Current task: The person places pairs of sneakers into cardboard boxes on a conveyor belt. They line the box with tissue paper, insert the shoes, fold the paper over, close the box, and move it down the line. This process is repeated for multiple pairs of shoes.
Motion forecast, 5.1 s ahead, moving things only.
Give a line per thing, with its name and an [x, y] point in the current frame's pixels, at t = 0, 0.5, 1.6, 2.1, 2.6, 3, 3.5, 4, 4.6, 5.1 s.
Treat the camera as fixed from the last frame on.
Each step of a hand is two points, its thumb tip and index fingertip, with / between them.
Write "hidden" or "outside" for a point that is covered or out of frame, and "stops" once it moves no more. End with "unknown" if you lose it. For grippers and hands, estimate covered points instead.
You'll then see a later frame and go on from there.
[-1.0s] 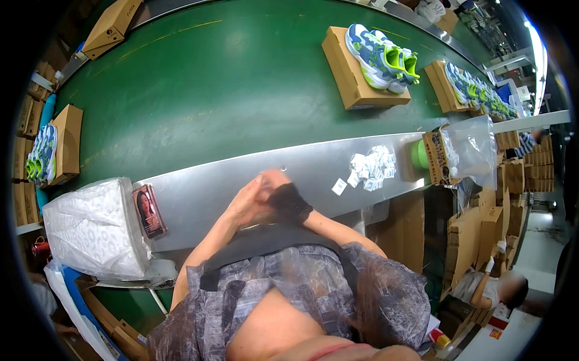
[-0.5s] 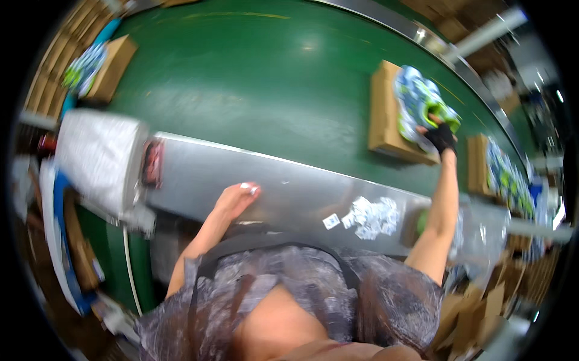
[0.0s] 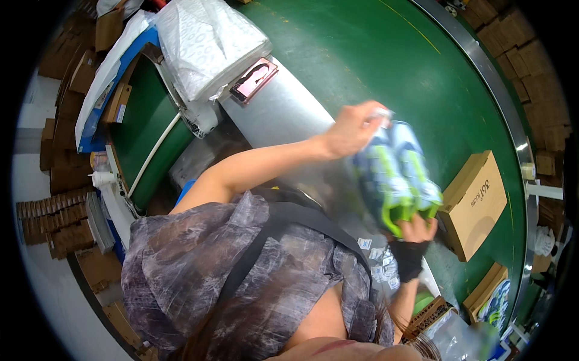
pair of blue and lime sneakers: [396, 176] [334, 175] stops
brown cardboard shoebox: [472, 205] [471, 203] [423, 144] [408, 122] [388, 103] stops
white tissue paper sheet: [210, 43] [210, 43] [210, 43] [208, 50] [210, 44] [214, 11] [364, 73] [398, 134] [384, 97] [375, 96]
small white desiccant packet: [383, 114] [373, 144] hidden hidden [333, 94] [333, 94] hidden hidden hidden hidden
left hand: [381, 118]/[386, 116] [371, 145]/[367, 146] [306, 79]/[306, 70] [219, 57]/[217, 51] [213, 50]/[213, 47] outside [390, 77]/[400, 57] [314, 37]/[306, 37] [281, 16]/[279, 17] [263, 25]/[264, 15]
right hand: [389, 231]/[401, 222] [445, 235]/[465, 219] [417, 186]/[427, 175] [366, 112]/[367, 101] [343, 110]/[340, 100] [330, 112]/[336, 88] [467, 132]/[477, 140] [449, 237]/[444, 232] [418, 211]/[425, 214] [397, 182]/[414, 181]

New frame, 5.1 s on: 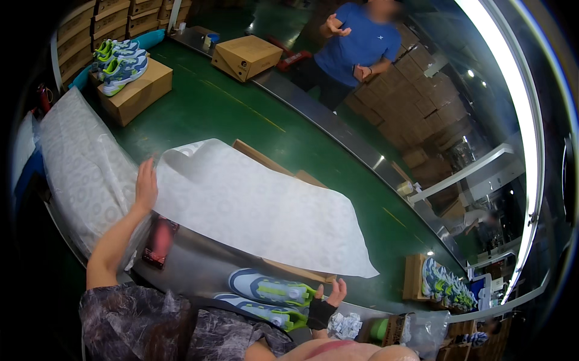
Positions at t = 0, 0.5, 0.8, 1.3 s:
left hand: [153, 172]/[152, 159] [152, 253]/[142, 240] [160, 279]/[150, 262] [161, 278]/[150, 262]
right hand: [322, 287]/[335, 281] [243, 256]/[251, 239] [197, 230]/[204, 213] [196, 229]/[202, 204]

